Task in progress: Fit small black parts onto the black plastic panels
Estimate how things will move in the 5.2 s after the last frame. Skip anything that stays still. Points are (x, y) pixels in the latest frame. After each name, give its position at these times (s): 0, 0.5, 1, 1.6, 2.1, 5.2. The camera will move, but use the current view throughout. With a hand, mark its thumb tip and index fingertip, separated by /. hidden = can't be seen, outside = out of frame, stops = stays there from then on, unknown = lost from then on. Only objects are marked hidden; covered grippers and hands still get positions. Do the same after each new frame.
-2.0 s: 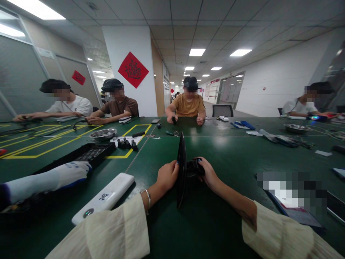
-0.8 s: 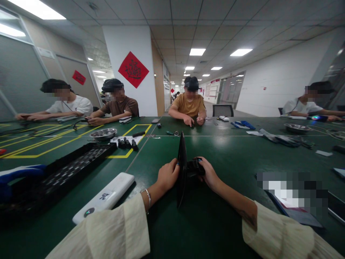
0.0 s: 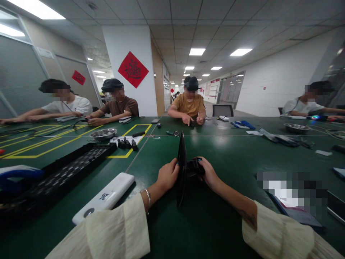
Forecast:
black plastic panel: (182, 170) (182, 170) (182, 170) (182, 170) (182, 169) (170, 174)
small black hinge part: (195, 168) (195, 168) (195, 168) (195, 167) (195, 167) (189, 157)
left hand: (177, 164)/(180, 165) (177, 163)/(179, 166) (177, 163)/(180, 166) (177, 164)/(179, 165) (177, 164)/(180, 166) (165, 157)/(163, 156)
right hand: (199, 161)/(194, 160) (199, 161)/(194, 160) (199, 161)/(194, 160) (199, 161)/(194, 160) (199, 161)/(194, 160) (183, 162)/(186, 149)

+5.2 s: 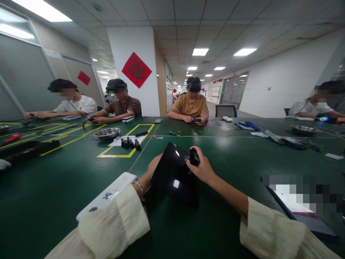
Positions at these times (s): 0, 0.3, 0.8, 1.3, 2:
small black hinge part: (194, 158) (193, 156) (178, 162) stops
left hand: (168, 157)/(166, 156) (157, 150)/(158, 151) (158, 148)/(158, 149) (158, 149)/(159, 149) (163, 154)/(164, 155)
right hand: (187, 163)/(190, 150) (188, 160)/(189, 149) (173, 168)/(177, 148) (155, 207)/(148, 193) (167, 202)/(156, 193)

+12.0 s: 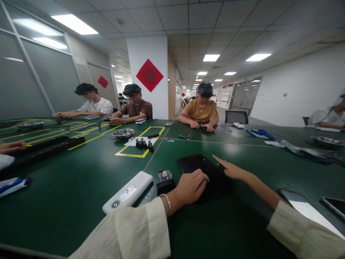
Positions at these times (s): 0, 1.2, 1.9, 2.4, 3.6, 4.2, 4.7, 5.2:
small black hinge part: (165, 182) (213, 155) (208, 158) (208, 158) (207, 160) stops
left hand: (204, 182)/(207, 181) (225, 231)/(222, 223) (223, 227)/(222, 220) (222, 225)/(219, 220) (225, 228)/(218, 220) (225, 227)/(218, 219) (204, 179)/(206, 181) (192, 163)/(193, 168)
right hand: (225, 169)/(213, 157) (211, 152)/(214, 157) (204, 151)/(208, 157) (206, 153)/(203, 148) unknown

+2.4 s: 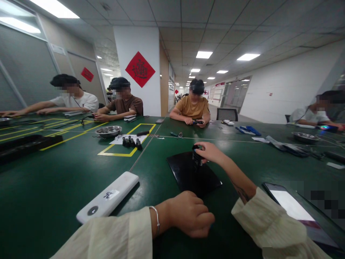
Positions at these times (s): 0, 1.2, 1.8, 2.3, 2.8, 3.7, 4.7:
left hand: (209, 227)/(206, 221) (212, 230)/(206, 221) (211, 229)/(205, 221) (192, 179)/(195, 181) (180, 163)/(181, 167) (183, 162)/(186, 169) (179, 161)/(179, 169)

